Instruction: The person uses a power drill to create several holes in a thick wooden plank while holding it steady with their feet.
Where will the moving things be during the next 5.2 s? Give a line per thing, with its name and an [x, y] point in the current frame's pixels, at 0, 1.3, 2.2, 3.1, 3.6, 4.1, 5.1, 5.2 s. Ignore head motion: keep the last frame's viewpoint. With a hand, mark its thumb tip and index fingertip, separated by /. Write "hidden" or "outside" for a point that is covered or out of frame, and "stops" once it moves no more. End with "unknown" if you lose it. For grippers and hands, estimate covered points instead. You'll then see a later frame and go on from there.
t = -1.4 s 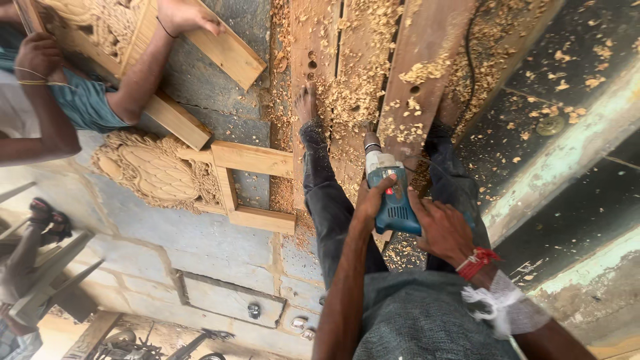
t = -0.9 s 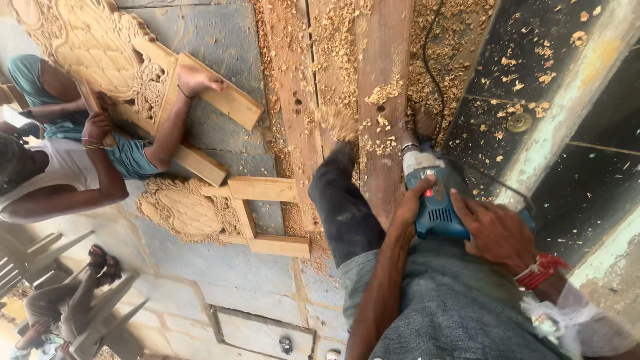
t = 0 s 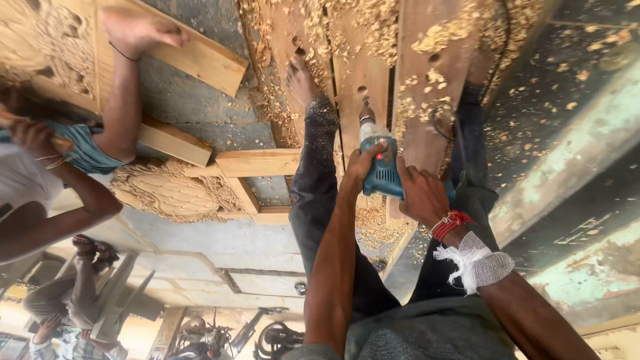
blue corded power drill: [381, 162] [375, 143] [375, 137] [378, 136] [373, 136] [369, 131] stops
left hand: [382, 144]/[380, 151] [373, 128]/[375, 136] [377, 133]/[370, 143] [368, 132]/[385, 152] [363, 137]/[381, 157] [354, 130]/[374, 152] [379, 131]/[375, 153] [374, 131]/[374, 153]
right hand: [406, 201]/[402, 155] [397, 180]/[394, 133] [400, 176]/[396, 132] [394, 161]/[397, 154] [391, 160]/[389, 143] [385, 151]/[387, 145] [396, 154]/[395, 137] [391, 153]/[389, 138]

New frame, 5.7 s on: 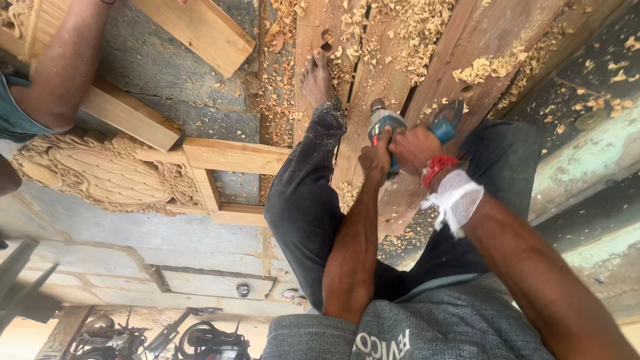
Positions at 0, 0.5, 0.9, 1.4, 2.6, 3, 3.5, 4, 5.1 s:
left hand: [388, 129]/[375, 153] [392, 135]/[378, 158] [395, 131]/[379, 155] [390, 133]/[379, 156] [398, 132]/[379, 153] [406, 139]/[372, 153] [401, 131]/[375, 149] [392, 135]/[381, 156] [383, 131]/[385, 152]
right hand: [404, 152]/[405, 144] [406, 160]/[407, 149] [411, 155]/[415, 150] [405, 157]/[408, 150] [414, 159]/[416, 151] [417, 182]/[421, 156] [415, 156]/[417, 148] [406, 164]/[410, 157] [402, 157]/[405, 147]

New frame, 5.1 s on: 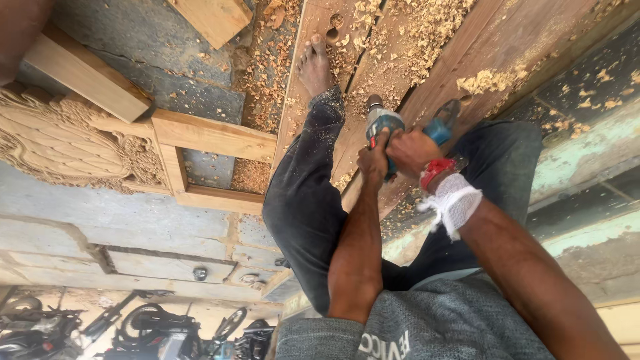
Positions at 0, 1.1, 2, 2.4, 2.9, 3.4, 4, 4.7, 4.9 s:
left hand: [386, 127]/[382, 148] [385, 128]/[383, 149] [339, 141]/[350, 154] [355, 146]/[365, 153] [375, 130]/[386, 147] [373, 130]/[386, 146] [389, 136]/[377, 163] [370, 133]/[392, 141] [370, 134]/[392, 144]
right hand: [401, 154]/[404, 145] [401, 152]/[401, 143] [403, 144]/[404, 142] [414, 147]/[415, 141] [410, 157]/[411, 147] [402, 155]/[405, 153] [420, 162]/[422, 154] [400, 148]/[405, 143] [399, 149]/[405, 144]

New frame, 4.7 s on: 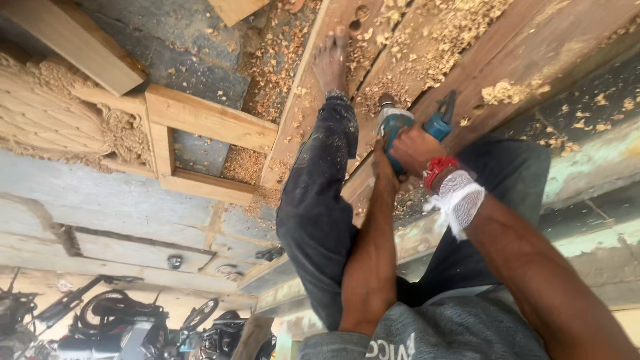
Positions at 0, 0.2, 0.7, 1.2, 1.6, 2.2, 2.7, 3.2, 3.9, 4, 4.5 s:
left hand: [376, 136]/[395, 146] [375, 137]/[395, 148] [370, 140]/[392, 150] [373, 134]/[390, 151] [393, 131]/[389, 156] [407, 138]/[379, 159] [395, 125]/[391, 146] [388, 126]/[396, 147] [385, 131]/[398, 149] stops
right hand: [407, 154]/[412, 150] [406, 156]/[412, 150] [398, 155]/[405, 151] [404, 165]/[404, 158] [409, 158]/[415, 145] [423, 182]/[427, 166] [406, 153]/[411, 145] [402, 149]/[403, 135] [399, 152]/[401, 140] [399, 152]/[401, 140] [395, 152]/[396, 138]

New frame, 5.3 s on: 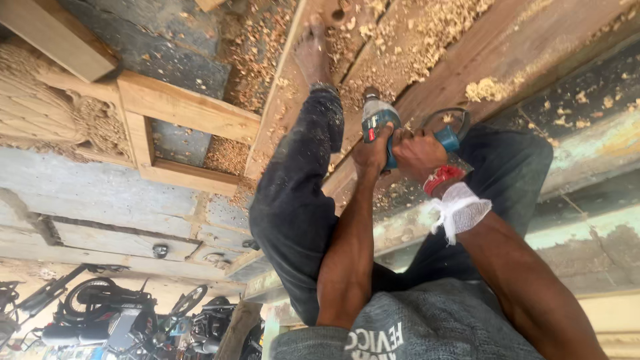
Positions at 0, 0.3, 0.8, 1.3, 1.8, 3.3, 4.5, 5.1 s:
blue corded power drill: [381, 124] [382, 123] [382, 121] [386, 135] [395, 141] [585, 206] [379, 152] [380, 141]
left hand: [392, 125]/[380, 146] [392, 124]/[379, 147] [387, 119]/[378, 147] [406, 142]/[371, 153] [413, 147]/[376, 158] [606, 199]/[527, 183] [390, 141]/[357, 134] [388, 130]/[360, 129]
right hand: [406, 155]/[407, 136] [407, 154]/[406, 128] [401, 141]/[403, 124] [412, 184]/[412, 148] [418, 193]/[418, 150] [593, 262]/[623, 218] [384, 195]/[405, 151] [393, 186]/[406, 138]

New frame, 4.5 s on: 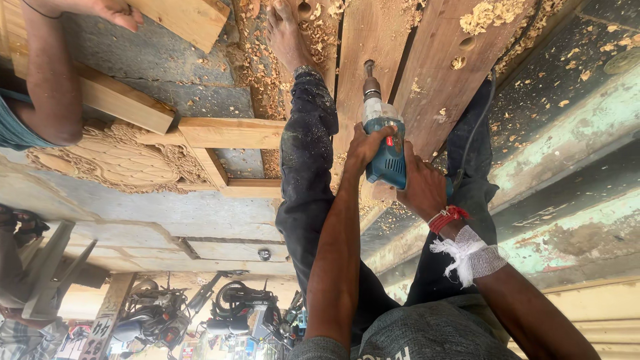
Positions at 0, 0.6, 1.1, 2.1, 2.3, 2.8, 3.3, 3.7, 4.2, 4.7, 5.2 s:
blue corded power drill: [384, 144] [385, 132] [381, 112] [382, 109] [376, 105] [379, 113] [380, 114] [379, 113] [377, 113] [386, 127] [381, 98]
left hand: [392, 130]/[366, 128] [388, 119]/[368, 122] [385, 109]/[379, 123] [384, 105]/[378, 122] [356, 107]/[376, 121] [366, 112]/[384, 131] [362, 116]/[387, 126] [362, 115]/[388, 123] [369, 110]/[385, 135] [389, 119]/[379, 142] [363, 115]/[385, 108]
right hand: [399, 187]/[407, 139] [409, 176]/[409, 123] [401, 155]/[399, 101] [398, 152]/[401, 104] [384, 137]/[382, 133] [393, 140]/[385, 106] [394, 137]/[387, 111] [393, 142]/[397, 131] [399, 139]/[387, 109] [408, 168]/[402, 120] [386, 126]/[382, 108]

